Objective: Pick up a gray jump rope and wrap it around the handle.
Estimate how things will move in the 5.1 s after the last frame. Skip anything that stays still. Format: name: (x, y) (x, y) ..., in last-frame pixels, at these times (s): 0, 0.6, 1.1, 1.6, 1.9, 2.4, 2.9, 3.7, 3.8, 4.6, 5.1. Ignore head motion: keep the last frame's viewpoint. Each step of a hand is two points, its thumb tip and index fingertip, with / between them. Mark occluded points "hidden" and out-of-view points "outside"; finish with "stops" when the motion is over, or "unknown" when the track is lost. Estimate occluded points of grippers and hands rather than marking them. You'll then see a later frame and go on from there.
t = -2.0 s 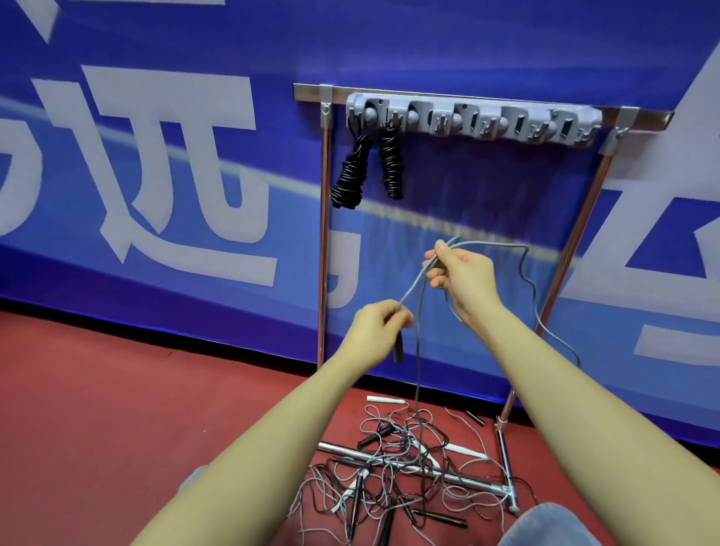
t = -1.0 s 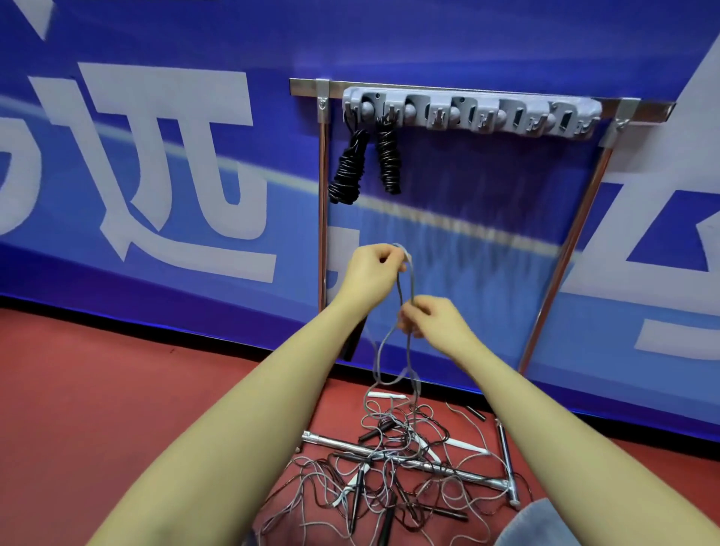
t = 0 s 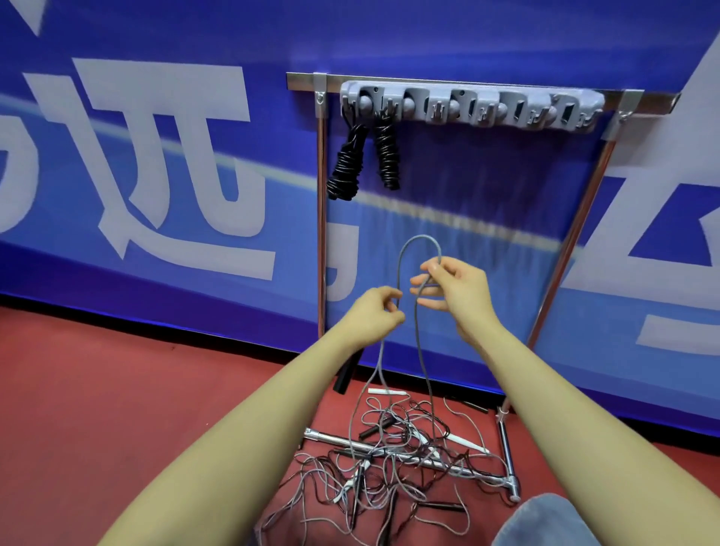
gray jump rope with black handles: (399, 287) (406, 290) (400, 288) (390, 315) (397, 303) (388, 302) (399, 314) (401, 332) (401, 339) (374, 318) (369, 315)
left hand: (400, 312)/(403, 297) (398, 237)/(403, 249) (400, 298)/(401, 312) (380, 254)/(384, 255) (400, 309)/(398, 318) (395, 247)/(397, 264) (399, 306)/(401, 310) (390, 325)/(389, 309) (405, 333)/(398, 323) (385, 277)/(391, 291) (369, 250)/(374, 266)
right hand: (430, 264)/(420, 269) (404, 315)/(395, 319) (434, 240)/(423, 239) (403, 284)/(396, 291) (431, 248)/(420, 251) (390, 318)/(389, 323) (426, 252)/(416, 259) (428, 253)/(413, 259) (433, 250)/(416, 252) (403, 273)/(400, 269) (388, 277)/(392, 295)

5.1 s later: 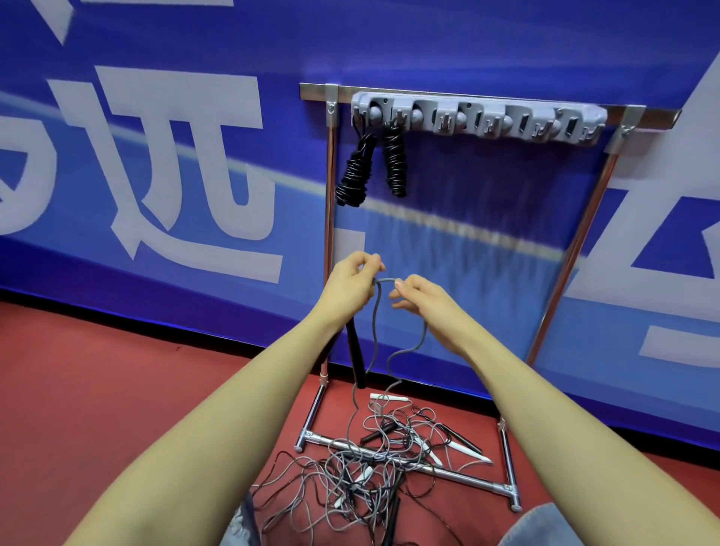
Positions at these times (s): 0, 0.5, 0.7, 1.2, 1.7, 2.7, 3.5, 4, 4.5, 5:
gray jump rope with black handles: (376, 317) (388, 301) (394, 313) (402, 292) (383, 312) (372, 329) (381, 344) (401, 362) (388, 383) (389, 379)
left hand: (377, 255)/(382, 270) (382, 263)/(388, 276) (393, 307)/(395, 294) (380, 280)/(372, 289) (372, 301)/(364, 300) (369, 333)/(372, 345) (360, 295)/(354, 312) (389, 377)/(387, 340) (370, 384)/(362, 371) (371, 385)/(363, 373)
right hand: (395, 281)/(399, 299) (403, 254)/(406, 276) (414, 247)/(412, 270) (420, 284)/(400, 288) (390, 315)/(391, 307) (381, 331)/(396, 358) (408, 316)/(401, 353) (422, 322)/(423, 346) (405, 385)/(400, 378) (410, 369)/(405, 374)

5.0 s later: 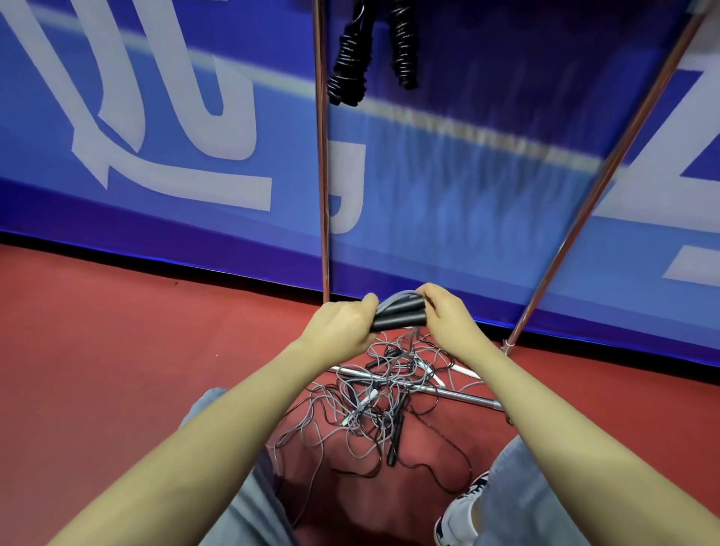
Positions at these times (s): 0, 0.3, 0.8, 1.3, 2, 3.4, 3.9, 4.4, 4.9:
gray jump rope with black handles: (397, 312) (380, 273) (396, 288) (397, 240) (387, 300) (391, 323) (404, 304) (397, 272) (405, 312)
left hand: (377, 319)/(368, 306) (362, 284)/(349, 279) (372, 289)/(362, 278) (375, 244)/(365, 239) (350, 293)/(351, 291) (357, 312)/(361, 306) (383, 300)/(381, 289) (363, 288)/(365, 277) (374, 291)/(379, 289)
right hand: (421, 300)/(414, 306) (406, 293)/(407, 304) (400, 247)/(415, 243) (406, 269)/(412, 292) (410, 276)/(398, 263) (402, 293)/(387, 283) (400, 297)/(401, 300) (404, 322)/(410, 328) (411, 257)/(414, 259)

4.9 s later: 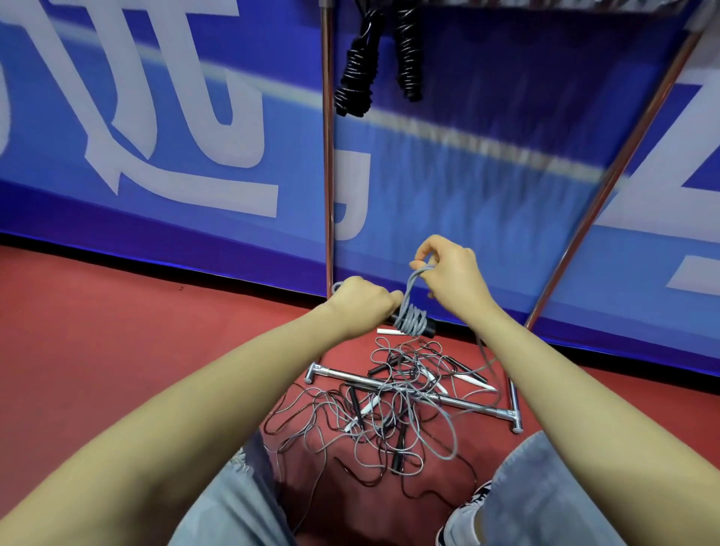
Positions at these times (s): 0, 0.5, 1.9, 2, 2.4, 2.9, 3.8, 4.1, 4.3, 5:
gray jump rope with black handles: (408, 316) (409, 278) (396, 315) (396, 310) (409, 228) (396, 272) (411, 271) (397, 217) (393, 242) (399, 313)
left hand: (378, 296)/(383, 294) (392, 279)/(385, 275) (361, 289)/(361, 291) (374, 277)/(367, 284) (397, 248)/(378, 235) (362, 268)/(373, 256) (397, 264)/(374, 259) (390, 251)/(372, 241) (377, 265)/(360, 249) (343, 317)/(354, 309)
right hand: (414, 262)/(418, 265) (412, 274)/(416, 279) (396, 272)/(406, 280) (398, 274)/(412, 281) (410, 270)/(418, 289) (419, 282)/(413, 280) (413, 251)/(428, 262) (415, 258)/(426, 274) (408, 283)/(426, 294) (391, 261)/(407, 263)

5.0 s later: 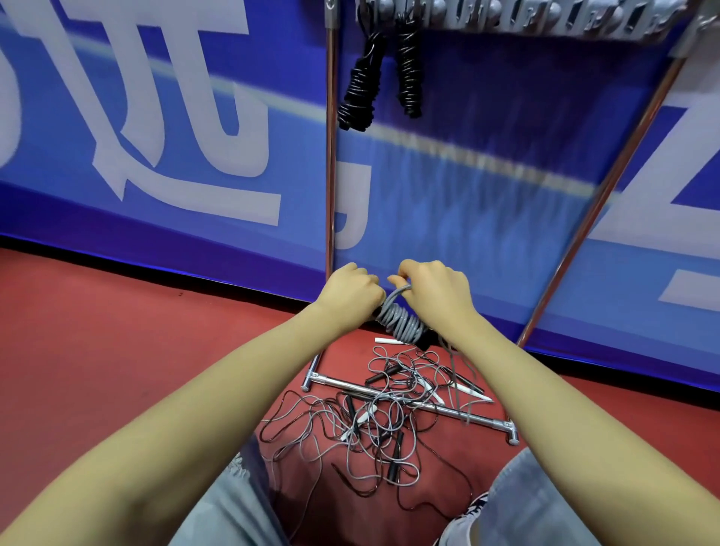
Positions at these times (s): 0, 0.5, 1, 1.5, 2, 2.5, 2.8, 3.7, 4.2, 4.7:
gray jump rope with black handles: (397, 320) (402, 263) (387, 258) (386, 315) (386, 313) (394, 250) (406, 280) (401, 335) (410, 237) (397, 256)
left hand: (342, 323)/(353, 316) (389, 283)/(377, 272) (370, 280)/(352, 271) (325, 319)/(345, 307) (352, 308)/(370, 277) (373, 275)/(363, 253) (362, 290)/(367, 268) (347, 333)/(358, 319) (392, 261)/(381, 253) (350, 265)/(351, 234)
right hand: (390, 269)/(405, 271) (410, 278)/(414, 276) (401, 302)/(407, 306) (405, 260)/(398, 252) (398, 242)/(422, 263) (401, 292)/(418, 304) (397, 329)/(416, 332) (415, 291)/(405, 305) (405, 272)/(415, 291) (383, 291)/(400, 301)

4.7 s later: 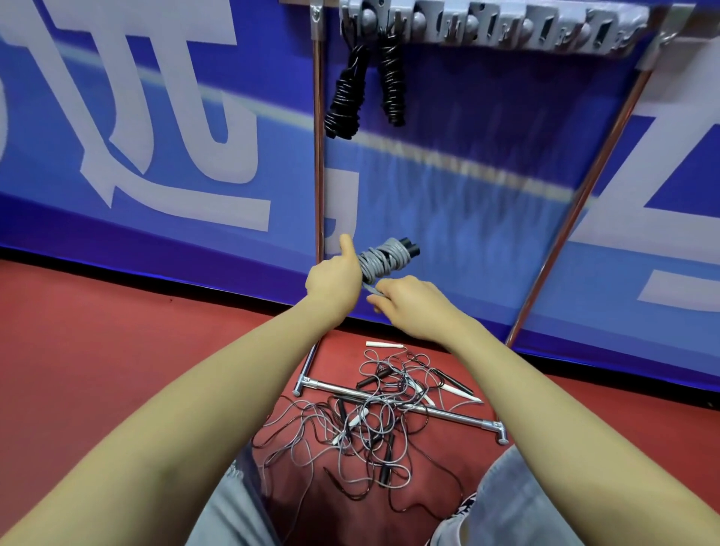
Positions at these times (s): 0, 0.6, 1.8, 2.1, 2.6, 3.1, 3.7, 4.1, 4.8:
gray jump rope with black handles: (382, 260) (377, 328) (380, 271) (391, 266) (367, 262) (381, 268) (391, 265) (381, 255) (397, 256)
left hand: (336, 269)/(338, 239) (347, 287)/(344, 297) (387, 298)/(373, 268) (379, 285)/(370, 238) (369, 281)/(360, 264) (401, 280)/(368, 245) (396, 269)/(375, 235) (384, 269)/(355, 229) (388, 275)/(379, 225)
right hand: (369, 293)/(385, 304) (361, 306)/(373, 311) (388, 276)/(381, 268) (389, 270)/(387, 275) (386, 270)/(390, 276) (411, 267)/(401, 260) (407, 261)/(404, 259) (397, 263)/(390, 253) (406, 259)/(404, 248)

